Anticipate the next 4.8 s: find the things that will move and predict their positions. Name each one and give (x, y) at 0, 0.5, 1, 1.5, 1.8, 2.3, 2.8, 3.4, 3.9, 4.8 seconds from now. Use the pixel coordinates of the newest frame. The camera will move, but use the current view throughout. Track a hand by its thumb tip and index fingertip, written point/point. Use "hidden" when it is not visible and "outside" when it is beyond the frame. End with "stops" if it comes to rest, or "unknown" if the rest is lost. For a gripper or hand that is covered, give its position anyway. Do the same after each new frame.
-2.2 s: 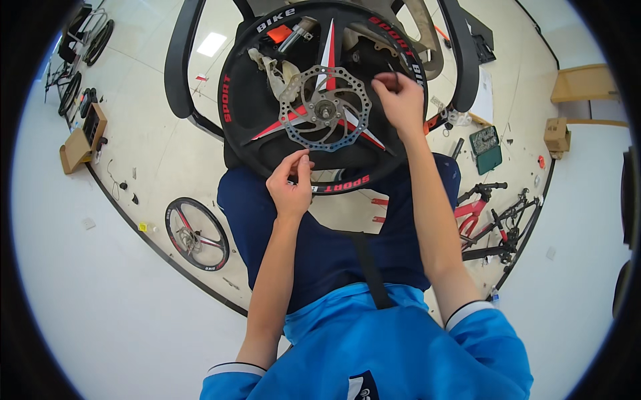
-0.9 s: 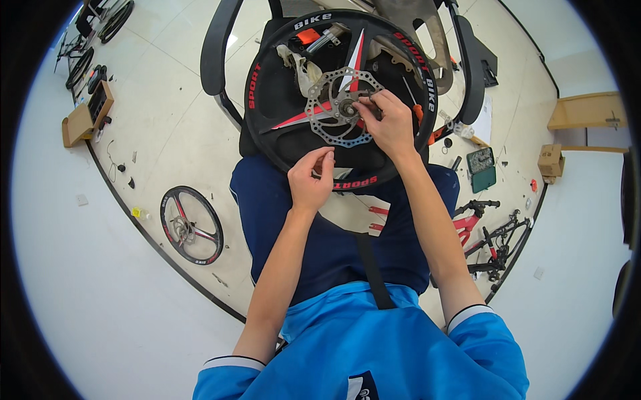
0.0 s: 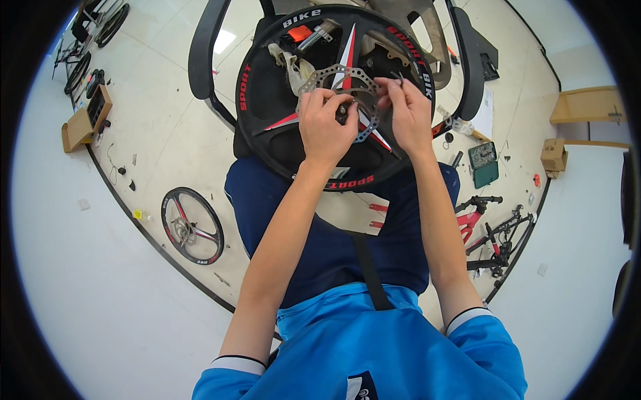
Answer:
black L-shaped hex key: (393, 83) (388, 96) (387, 96) (383, 96) (379, 102) (374, 104) (373, 97) (376, 89) (369, 102) (365, 99)
right hand: (386, 85)/(375, 87) (395, 83)/(382, 90) (393, 86)/(384, 90) (371, 95)/(368, 89) (361, 101)/(361, 95) (357, 100)/(361, 91) (362, 105)/(361, 92) (366, 94)/(368, 83) (379, 106)/(374, 98) (376, 102)/(372, 96)

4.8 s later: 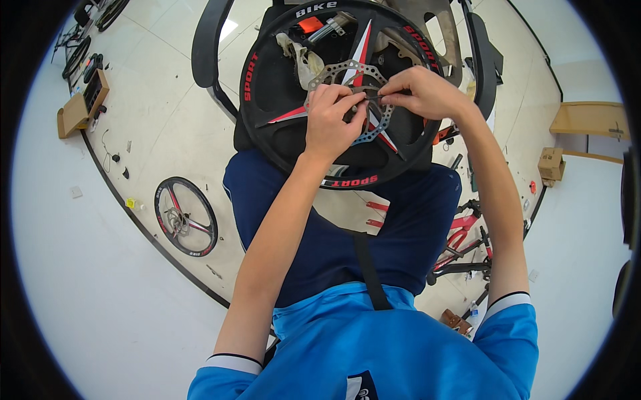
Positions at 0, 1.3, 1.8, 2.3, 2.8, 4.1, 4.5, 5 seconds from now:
black L-shaped hex key: (377, 98) (384, 102) (400, 95) (389, 96) (390, 107) (379, 95) (375, 102) (376, 97)
right hand: (388, 102)/(384, 95) (389, 102)/(379, 105) (396, 92)/(390, 90) (380, 97)/(377, 91) (367, 104)/(374, 98) (372, 103)/(374, 81) (367, 98)/(371, 90) (390, 101)/(388, 91)

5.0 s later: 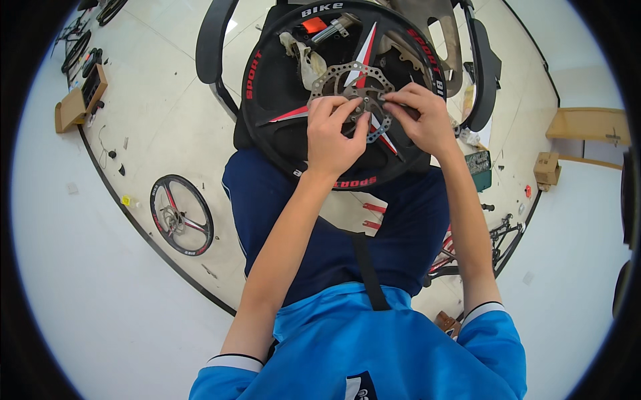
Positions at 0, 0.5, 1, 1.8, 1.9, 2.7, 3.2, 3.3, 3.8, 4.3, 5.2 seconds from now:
black L-shaped hex key: (379, 99) (380, 96) (378, 99) (381, 108) (380, 106) (387, 112) (382, 105) (382, 100) (414, 136) (402, 199) (373, 198)
left hand: (363, 113)/(359, 99) (367, 108)/(366, 97) (365, 106)/(365, 100) (363, 106)/(363, 103) (362, 105)/(361, 101) (356, 122)/(354, 106) (324, 184)/(323, 173) (327, 186)/(326, 176) (340, 189)/(338, 177) (371, 215)/(373, 206) (338, 95)/(342, 72)
right hand: (392, 103)/(390, 93) (391, 102)/(389, 94) (389, 103)/(383, 95) (390, 113)/(399, 111) (391, 109)/(402, 109) (376, 113)/(379, 109) (373, 105)/(380, 102) (373, 101)/(381, 98) (391, 130)/(386, 131) (373, 208)/(369, 209) (354, 206)/(354, 210)

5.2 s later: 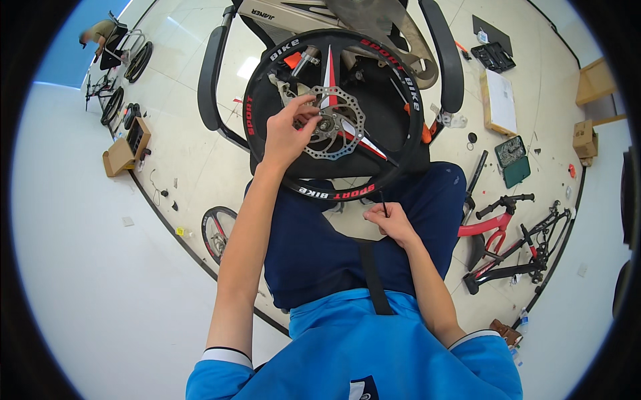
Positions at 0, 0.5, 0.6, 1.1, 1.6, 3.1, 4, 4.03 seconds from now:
black L-shaped hex key: (384, 205) (382, 206) (382, 205) (374, 160) (359, 96) (336, 108) stops
left hand: (317, 118)/(313, 98) (322, 118)/(322, 96) (321, 118)/(322, 96) (319, 117)/(317, 96) (325, 117)/(321, 97) (324, 116)/(327, 104) stops
right hand: (364, 215)/(367, 219) (363, 216)/(367, 219) (363, 217)/(367, 220) (384, 191)/(378, 204) (348, 101)/(343, 102) (325, 114)/(330, 102) (322, 113)/(322, 99) (324, 112)/(325, 100)

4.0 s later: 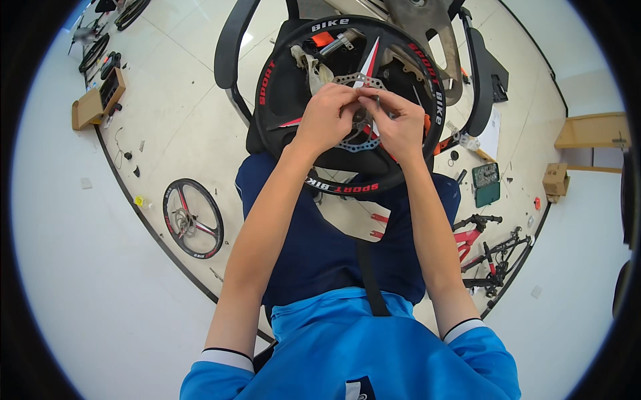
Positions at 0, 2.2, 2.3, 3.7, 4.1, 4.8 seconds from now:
black L-shaped hex key: (373, 98) (372, 90) (373, 90) (352, 83) (339, 79) (385, 87)
right hand: (362, 101)/(365, 89) (382, 92)/(379, 85) (383, 89)/(381, 82) (351, 64)/(342, 60) (337, 60)/(327, 57) (401, 83)/(403, 80)

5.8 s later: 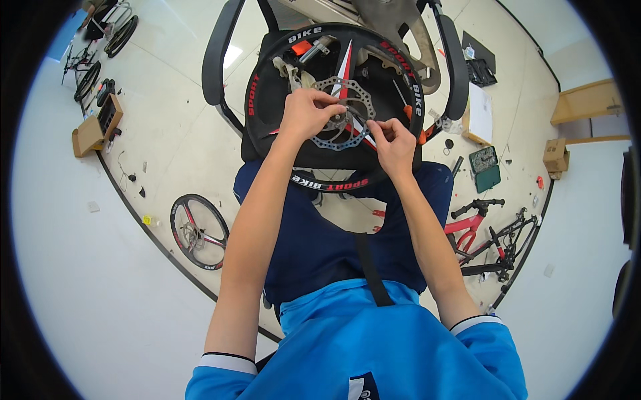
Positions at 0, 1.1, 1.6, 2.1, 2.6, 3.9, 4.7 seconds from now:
black L-shaped hex key: (361, 120) (390, 111) (400, 161) (369, 183) (345, 196) (327, 172) (322, 174)
left hand: (341, 109)/(334, 101) (321, 113)/(320, 108) (323, 158)/(323, 155) (340, 173)/(337, 171) (338, 172)/(337, 173) (327, 128)/(323, 122) (331, 124)/(327, 130)
right hand: (370, 122)/(377, 129) (394, 108)/(385, 110) (406, 160)/(399, 161) (372, 179)/(367, 183) (345, 203)/(345, 203) (320, 168)/(318, 165) (324, 165)/(316, 170)

